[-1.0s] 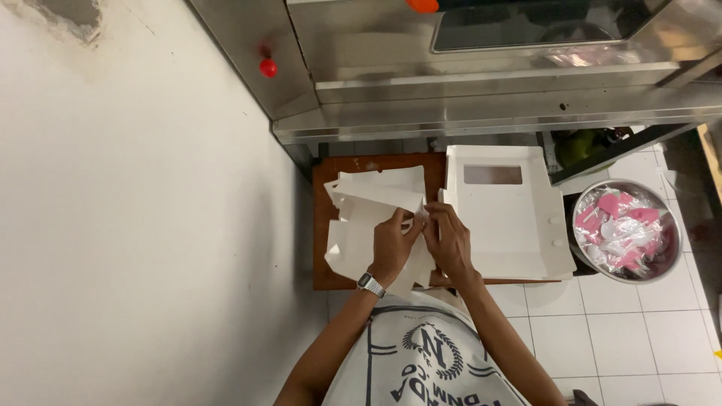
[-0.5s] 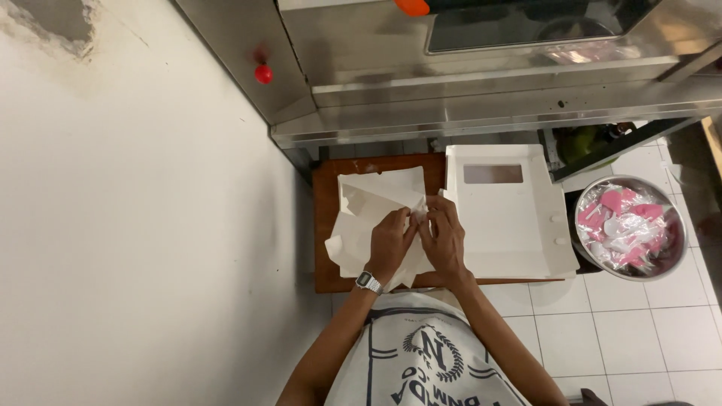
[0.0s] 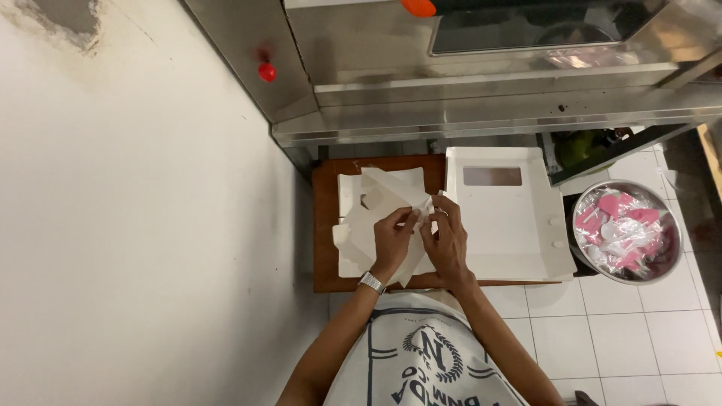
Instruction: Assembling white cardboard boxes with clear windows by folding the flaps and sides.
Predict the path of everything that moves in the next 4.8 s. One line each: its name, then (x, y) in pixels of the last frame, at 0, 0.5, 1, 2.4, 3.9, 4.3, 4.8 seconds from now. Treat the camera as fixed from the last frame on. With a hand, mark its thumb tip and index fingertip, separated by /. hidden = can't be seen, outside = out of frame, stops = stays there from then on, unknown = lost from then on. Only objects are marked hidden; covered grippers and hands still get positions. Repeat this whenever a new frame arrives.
small white cardboard box with window: (381, 228) (403, 229) (382, 228) (423, 234) (387, 218) (384, 223) (381, 222)
left hand: (418, 212)/(418, 212) (413, 211)/(411, 212) (412, 209)/(408, 211) (454, 215)/(448, 212) (367, 232)/(385, 223) (357, 262)/(365, 249) (378, 252)/(378, 238)
right hand: (429, 216)/(429, 224) (427, 217)/(429, 224) (428, 215)/(428, 220) (447, 227)/(454, 206) (438, 220)/(435, 212) (412, 266)/(404, 254) (385, 243)/(381, 233)

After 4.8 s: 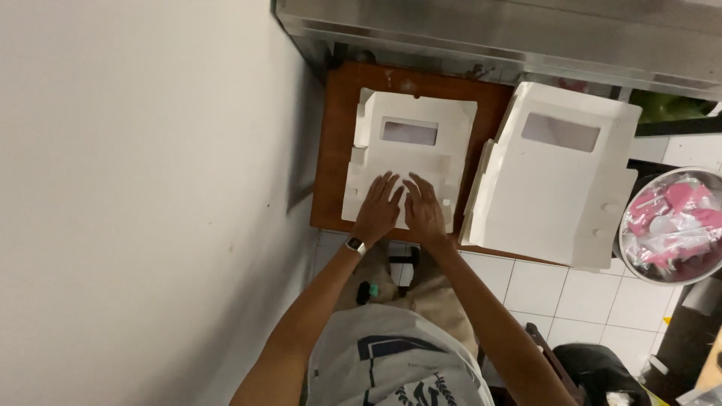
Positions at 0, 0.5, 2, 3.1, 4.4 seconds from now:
left hand: (397, 203)/(400, 186) (393, 185)/(390, 160) (402, 131)/(404, 100) (390, 196)/(386, 161) (664, 320)/(630, 305)
right hand: (409, 195)/(407, 182) (406, 193)/(420, 172) (416, 132)/(444, 104) (416, 208)/(435, 178) (595, 244)/(581, 237)

